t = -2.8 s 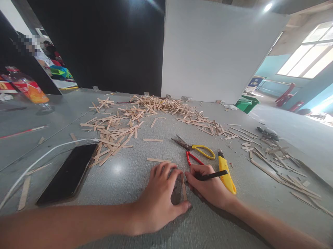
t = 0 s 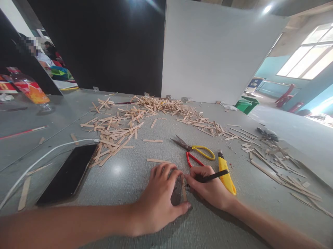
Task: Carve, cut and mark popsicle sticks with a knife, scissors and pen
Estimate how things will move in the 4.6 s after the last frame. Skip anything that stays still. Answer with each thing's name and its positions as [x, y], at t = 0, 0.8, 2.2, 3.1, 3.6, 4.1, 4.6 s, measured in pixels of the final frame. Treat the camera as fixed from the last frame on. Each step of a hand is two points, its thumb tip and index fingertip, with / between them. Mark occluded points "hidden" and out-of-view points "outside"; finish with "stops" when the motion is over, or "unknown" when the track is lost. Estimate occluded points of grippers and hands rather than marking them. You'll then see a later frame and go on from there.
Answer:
black pen: [211, 177] [222, 177] [226, 178] [222, 179] [221, 180] stops
wooden popsicle stick: [184, 190] [177, 184] [179, 168] [180, 172] stops
left hand: [185, 206]/[185, 177] [169, 186]/[180, 185] [178, 169]/[176, 168] [178, 172]/[179, 177] stops
right hand: [184, 175]/[196, 187] [192, 163]/[198, 176] [194, 162]/[193, 179] [190, 165]/[191, 181] [188, 166]/[189, 183] stops

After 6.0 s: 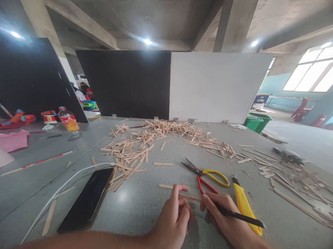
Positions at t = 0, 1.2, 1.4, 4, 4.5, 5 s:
black pen: [237, 216] [236, 217] [235, 217] outside outside outside
left hand: [191, 204]/[190, 195] [189, 206]/[191, 197] [190, 205]/[190, 196] outside/[214, 227] outside outside/[218, 219]
right hand: [201, 196]/[202, 216] [201, 196]/[199, 214] [201, 197]/[199, 212] outside outside outside

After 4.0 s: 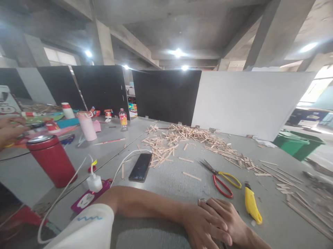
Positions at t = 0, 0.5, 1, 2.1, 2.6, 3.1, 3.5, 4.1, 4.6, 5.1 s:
black pen: [224, 246] [227, 241] [221, 232] [217, 218] [216, 201] [218, 198] [219, 197] [206, 176] [199, 165] [199, 165]
wooden popsicle stick: hidden hidden hidden [199, 192] [200, 187] [201, 181] [200, 177] [203, 193] [200, 188] [202, 194]
yellow utility knife: [252, 203] [252, 203] [252, 203] [252, 203] [252, 203] [252, 203] [252, 203] [252, 203] [250, 205] [254, 171]
left hand: [217, 218]/[222, 200] outside [219, 215]/[225, 196] [192, 179]/[198, 165] [197, 180]/[202, 183] [196, 178]/[197, 183] [195, 171]/[194, 180] [201, 183]/[198, 192] [194, 180]/[197, 183] [196, 187]/[198, 190]
right hand: [208, 222]/[198, 208] [210, 222]/[195, 203] [206, 212]/[210, 217] [202, 194]/[203, 202] [209, 190]/[204, 192] unknown

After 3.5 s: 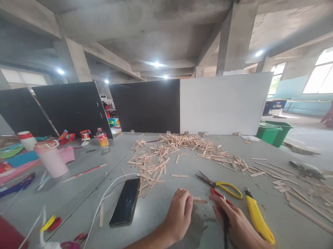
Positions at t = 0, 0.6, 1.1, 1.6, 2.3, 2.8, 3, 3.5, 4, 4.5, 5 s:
black pen: [226, 223] [206, 195] [195, 182] stops
wooden popsicle stick: [199, 201] [207, 226] [203, 215] [206, 222] [199, 215] [195, 210] [198, 209] [210, 201] [210, 204] [186, 176] [186, 176]
yellow utility knife: [259, 218] [259, 218] [259, 220] [255, 183] [251, 193] [247, 202] [247, 202] [250, 213] [248, 226] [249, 232] [248, 234]
left hand: [192, 195]/[194, 206] [202, 212]/[200, 225] [193, 204]/[197, 209] [197, 213]/[201, 217] [205, 224]/[209, 223] [189, 207]/[201, 203] [197, 211]/[200, 208] [200, 201]/[206, 200] [202, 200]/[202, 206] [188, 183]/[191, 187] [189, 184]/[189, 178]
right hand: [216, 206]/[208, 199] [229, 193]/[218, 187] [254, 201]/[243, 199] [235, 183]/[231, 189] [224, 186]/[224, 192] [219, 192]/[221, 200] [220, 192]/[221, 200] [220, 196]/[219, 201] [221, 203]/[218, 204] [221, 203]/[217, 201] [219, 205]/[216, 203]

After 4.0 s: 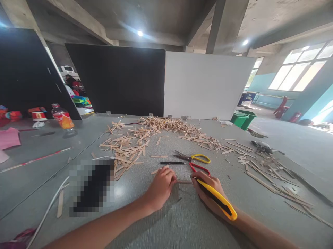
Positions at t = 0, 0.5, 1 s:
wooden popsicle stick: [184, 182] [162, 158] [163, 158]
yellow utility knife: [215, 197] [210, 210] [207, 213]
left hand: [177, 179]/[177, 184] [164, 165]/[167, 168] [165, 165]/[166, 159]

